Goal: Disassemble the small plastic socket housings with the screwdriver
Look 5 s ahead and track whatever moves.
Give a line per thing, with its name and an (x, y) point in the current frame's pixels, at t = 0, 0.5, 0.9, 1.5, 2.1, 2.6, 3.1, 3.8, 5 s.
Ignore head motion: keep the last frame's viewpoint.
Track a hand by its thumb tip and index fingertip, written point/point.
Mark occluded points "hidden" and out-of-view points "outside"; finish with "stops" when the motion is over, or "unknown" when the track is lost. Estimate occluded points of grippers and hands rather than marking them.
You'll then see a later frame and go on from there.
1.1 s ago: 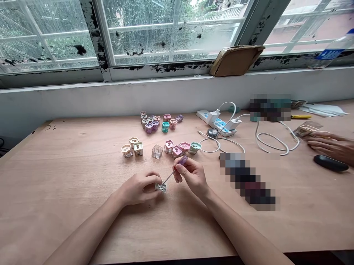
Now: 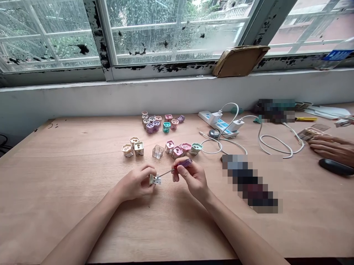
purple-handled screwdriver: (175, 169) (176, 168) (177, 169) (176, 169) (176, 170) (176, 169) (178, 168) (172, 181) (176, 163)
small pale green plastic socket piece: (155, 180) (155, 178) (155, 178) (155, 178) (155, 178) (155, 178) (154, 177) (149, 170) (151, 173)
left hand: (151, 184)/(156, 179) (151, 183)/(156, 178) (151, 183)/(155, 176) (151, 183)/(155, 176) (151, 182)/(156, 178) (152, 182)/(156, 178) (151, 181)/(154, 178) (148, 174)/(151, 170) (149, 176)/(151, 174)
right hand: (177, 165)/(174, 167) (178, 164)/(175, 166) (178, 166)/(175, 167) (177, 166)/(175, 167) (177, 167)/(175, 168) (179, 166)/(175, 168) (184, 164)/(179, 165) (173, 176)/(171, 179) (180, 157)/(181, 159)

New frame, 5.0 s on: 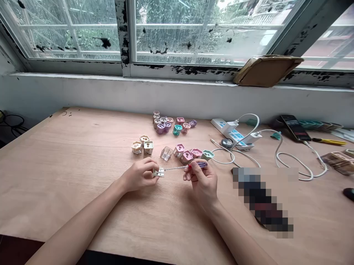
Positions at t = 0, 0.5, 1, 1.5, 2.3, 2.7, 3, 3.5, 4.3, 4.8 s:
purple-handled screwdriver: (188, 167) (184, 168) (183, 168) (184, 168) (182, 173) stops
left hand: (156, 176)/(159, 174) (157, 178)/(160, 176) (157, 178)/(160, 176) (157, 177)/(159, 175) (155, 179)/(160, 177) (153, 177)/(162, 166) (154, 176)/(159, 170) (154, 175)/(159, 172) (155, 175)/(160, 172) (154, 175)/(161, 170)
right hand: (192, 162)/(193, 164) (188, 163)/(189, 164) (187, 163)/(188, 164) (188, 163)/(189, 165) (184, 170)/(184, 171) (179, 172)/(181, 174) (180, 169)/(183, 172) stops

